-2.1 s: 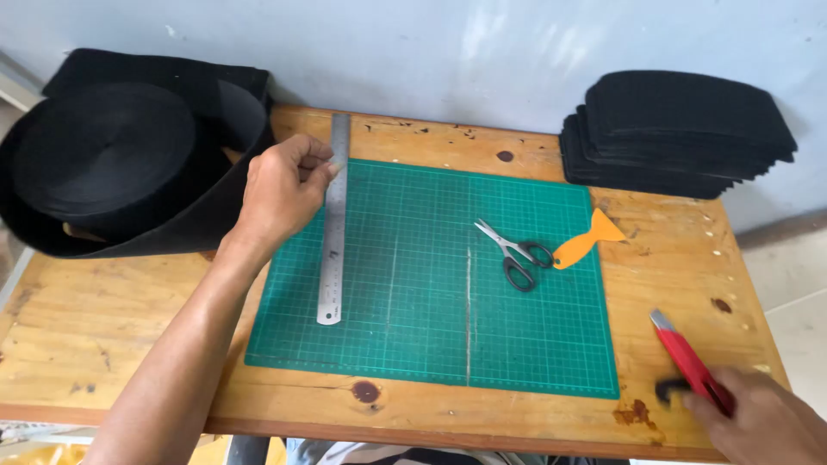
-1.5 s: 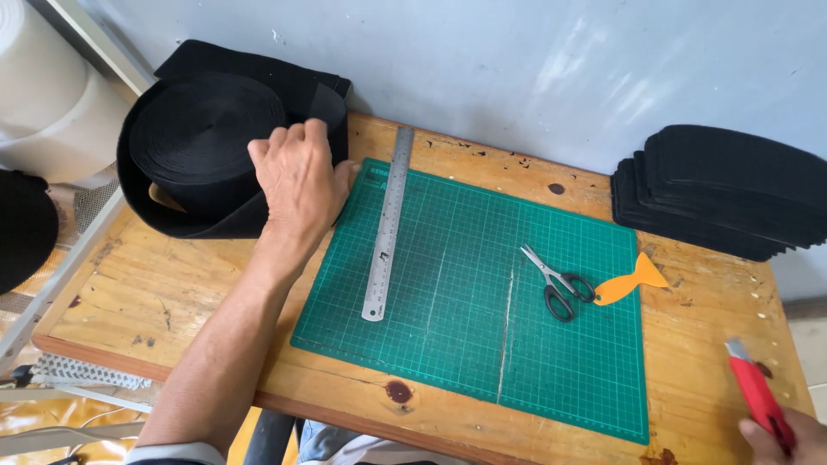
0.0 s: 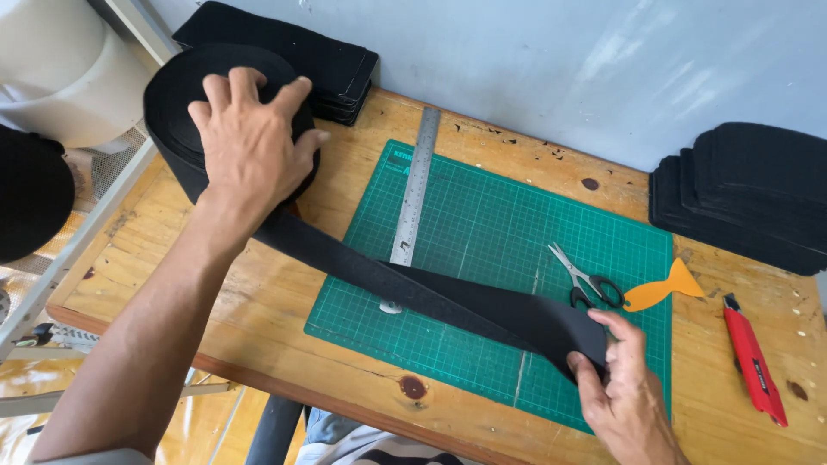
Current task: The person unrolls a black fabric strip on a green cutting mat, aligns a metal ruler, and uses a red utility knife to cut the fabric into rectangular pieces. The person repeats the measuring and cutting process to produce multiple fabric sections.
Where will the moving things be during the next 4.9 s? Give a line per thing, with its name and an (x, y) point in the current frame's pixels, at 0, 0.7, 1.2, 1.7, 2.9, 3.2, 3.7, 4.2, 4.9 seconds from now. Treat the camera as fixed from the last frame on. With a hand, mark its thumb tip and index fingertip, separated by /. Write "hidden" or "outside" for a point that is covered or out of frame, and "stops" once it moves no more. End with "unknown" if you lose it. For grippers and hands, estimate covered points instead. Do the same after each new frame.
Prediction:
roll of black fabric strip: (375, 275) (434, 322) (451, 313) (457, 296) (501, 289) (488, 268) (501, 280) (494, 282) (508, 287)
left hand: (320, 135)/(308, 85) (335, 353)/(341, 313) (356, 313)/(376, 262) (404, 299)/(409, 237) (404, 291)/(444, 199) (566, 353)/(596, 301) (597, 378)/(621, 340) (591, 369)/(623, 334) (609, 373)/(638, 335)
right hand: (572, 360)/(591, 311) (628, 391)/(662, 376) (628, 388)/(624, 362) (630, 364)/(628, 335) (643, 344)/(637, 328) (638, 345)/(638, 333) (649, 345)/(642, 333) (643, 345)/(657, 304) (640, 379)/(641, 335)

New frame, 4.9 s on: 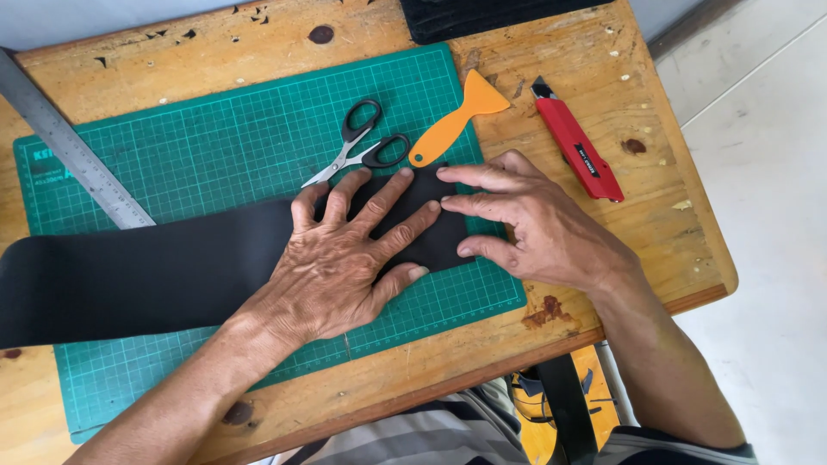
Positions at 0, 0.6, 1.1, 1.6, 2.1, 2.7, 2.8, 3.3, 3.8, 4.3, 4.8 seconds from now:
roll of black fabric strip: (226, 267) (231, 262) (243, 265) (245, 264) (244, 264) (183, 274) (147, 282) (106, 297) (306, 251) (240, 260) (250, 254)
left hand: (420, 272)/(435, 207) (433, 263)/(436, 202) (434, 259)/(443, 192) (437, 261)/(443, 192) (437, 262)/(442, 191) (347, 271)/(361, 212) (313, 276)/(325, 215) (270, 293)/(274, 227) (290, 286)/(291, 220) (434, 250)/(423, 213) (433, 252)/(448, 199)
right hand: (458, 254)/(440, 204) (465, 261)/(443, 195) (469, 250)/(444, 188) (471, 247)/(450, 186) (457, 243)/(448, 190) (457, 244)/(446, 195) (456, 242)/(442, 197) (452, 258)/(434, 214) (452, 255)/(432, 211) (452, 261)/(442, 201) (470, 221)/(469, 165)

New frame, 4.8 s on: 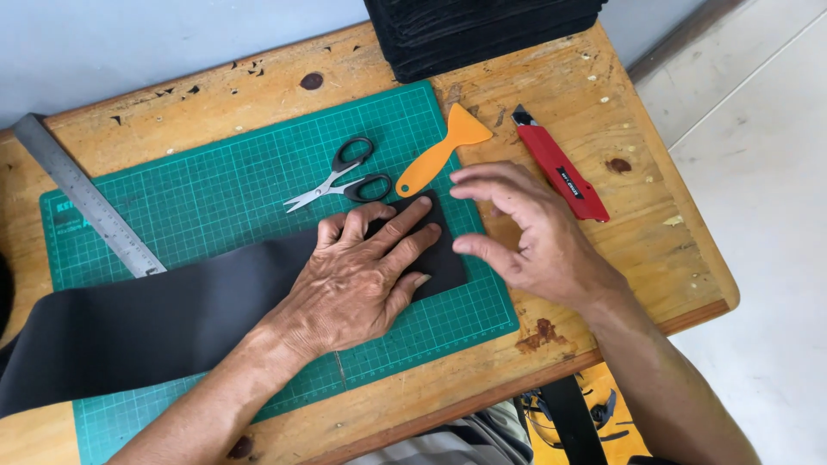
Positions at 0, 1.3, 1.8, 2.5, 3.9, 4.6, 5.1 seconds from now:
roll of black fabric strip: (246, 291) (241, 298) (243, 297) (238, 298) (117, 328) (243, 303) (222, 312)
left hand: (422, 280)/(434, 228) (428, 297)/(431, 233) (428, 295)/(431, 232) (428, 296)/(433, 235) (268, 320)/(285, 264) (199, 349)/(196, 312) (184, 361)/(188, 316)
right hand: (452, 250)/(448, 197) (449, 272)/(429, 210) (450, 274)/(432, 224) (452, 280)/(430, 190) (442, 280)/(426, 228) stops

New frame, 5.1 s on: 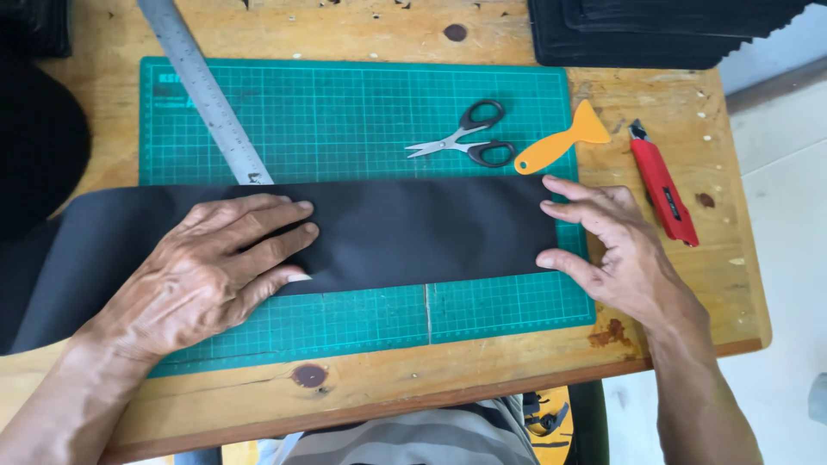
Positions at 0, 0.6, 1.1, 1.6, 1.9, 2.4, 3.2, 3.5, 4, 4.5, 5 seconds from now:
roll of black fabric strip: (336, 238) (339, 234) (324, 239) (315, 236) (318, 234) (316, 240) (323, 231) (150, 231) (279, 193) (334, 198) (411, 227)
metal ruler: (216, 112) (216, 112) (216, 112) (220, 108) (212, 111) (201, 112) (384, 108) (349, 211) (358, 236) stops
left hand: (299, 277)/(313, 232) (295, 279)/(313, 249) (297, 285)/(310, 254) (291, 281)/(302, 257) (292, 275)/(303, 250) (292, 277)/(304, 250) (293, 273)/(307, 244) (296, 274)/(308, 250) (301, 273)/(311, 248) (306, 270)/(341, 223) (309, 274)/(345, 241)
right hand: (539, 260)/(540, 209) (543, 262)/(541, 207) (497, 238)/(501, 187) (163, 77)/(202, 51) (171, 71)/(156, 46) (146, 62)/(129, 38) outside (303, 120)/(333, 91) (340, 235)/(346, 208) (505, 243)/(514, 204) (528, 252)/(532, 196)

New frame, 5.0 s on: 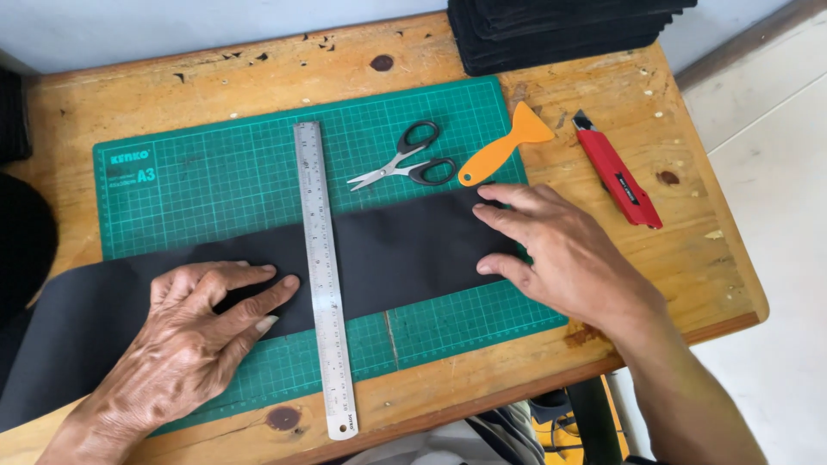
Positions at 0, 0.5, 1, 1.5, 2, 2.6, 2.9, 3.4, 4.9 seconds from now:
roll of black fabric strip: (355, 261) (358, 264) (355, 265) (348, 265) (345, 270) (294, 282) (287, 283) stops
metal ruler: (324, 275) (324, 275) (324, 275) (324, 269) (323, 271) (262, 281) (255, 283) (260, 281) (262, 283)
left hand: (262, 323)/(291, 286) (262, 326)/(288, 288) (265, 329)/(290, 289) (312, 320)/(291, 287) (261, 307)/(330, 283) (256, 330)/(263, 289) (249, 334)/(231, 270) (242, 333)/(231, 267) (236, 343)/(229, 269)
right hand: (479, 266)/(475, 209) (506, 270)/(477, 216) (510, 276)/(479, 218) (511, 270)/(481, 220) (511, 273)/(478, 221) stops

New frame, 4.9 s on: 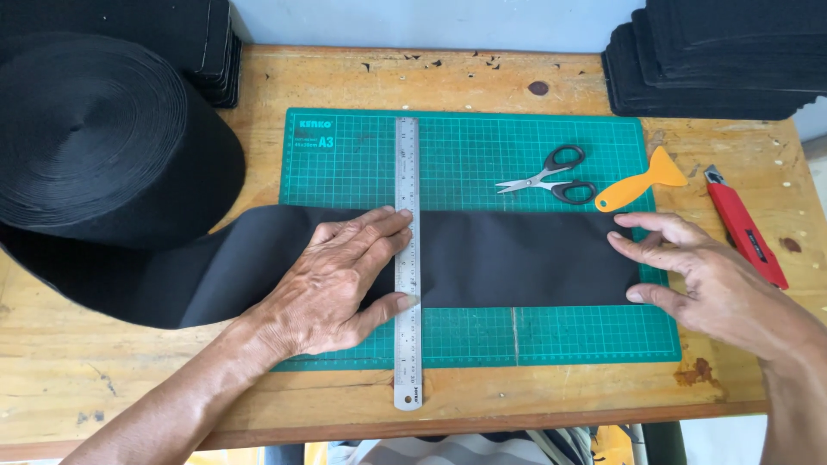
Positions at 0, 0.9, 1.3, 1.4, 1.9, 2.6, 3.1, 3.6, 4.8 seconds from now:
left hand: (408, 301)/(408, 236) (409, 318)/(408, 236) stops

